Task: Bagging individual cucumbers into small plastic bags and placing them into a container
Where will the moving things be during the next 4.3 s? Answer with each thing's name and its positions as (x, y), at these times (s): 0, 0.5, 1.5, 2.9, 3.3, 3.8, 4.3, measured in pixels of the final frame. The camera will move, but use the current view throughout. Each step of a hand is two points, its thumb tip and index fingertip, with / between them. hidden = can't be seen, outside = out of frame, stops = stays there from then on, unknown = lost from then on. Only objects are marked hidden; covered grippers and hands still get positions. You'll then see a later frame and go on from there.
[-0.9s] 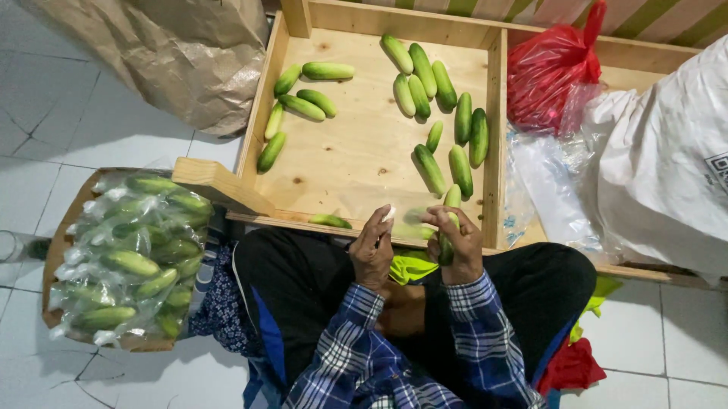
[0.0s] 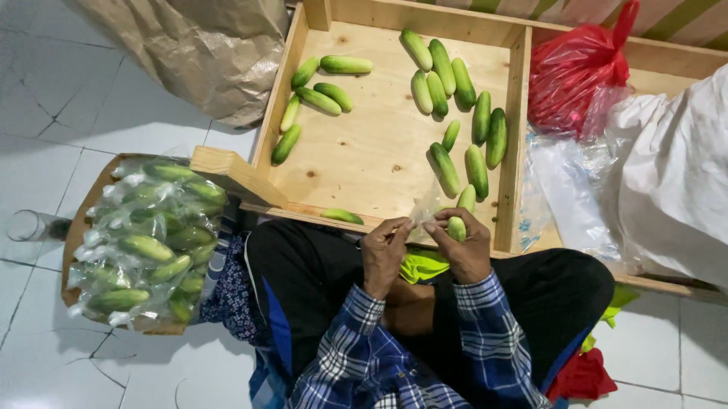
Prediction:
green cucumber: (457, 229) (458, 230) (427, 233) hidden hidden hidden hidden
left hand: (410, 224)/(411, 221) (405, 217)/(405, 209) (420, 217)/(423, 213) (407, 224)/(411, 200) (399, 215)/(416, 195) (411, 222)/(410, 212) (415, 216)/(412, 200)
right hand: (427, 225)/(439, 214) (464, 222)/(460, 201) (431, 233)/(428, 218) (445, 222)/(445, 204) (443, 240)/(439, 233) (445, 226)/(443, 227) (448, 221)/(452, 205)

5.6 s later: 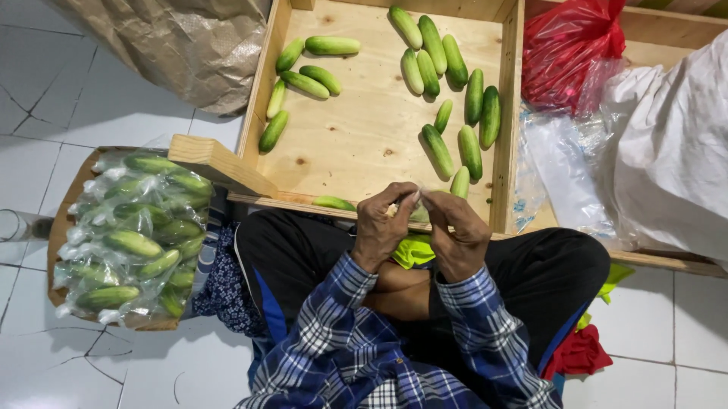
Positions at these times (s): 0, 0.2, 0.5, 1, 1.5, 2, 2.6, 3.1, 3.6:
small clear plastic bag: (417, 204) (424, 210) (425, 210) (421, 207) (422, 208) (435, 208) (419, 212) (425, 213) (427, 210)
green cucumber: (417, 214) hidden hidden hidden hidden hidden (401, 248) stops
left hand: (418, 191)/(421, 194) (427, 207)/(430, 201) (431, 205)/(427, 198) (428, 200)/(418, 189) (415, 199)/(424, 183) (426, 206)/(434, 209) (418, 201)/(423, 209) (430, 207)/(434, 217) (428, 205)/(429, 215)
right hand: (422, 199)/(422, 194) (429, 205)/(440, 176) (430, 209)/(439, 197) (421, 209)/(425, 198) (430, 207)/(434, 199) (440, 200)/(441, 195) (450, 206)/(458, 178) (446, 209)/(444, 196) (432, 213)/(437, 194)

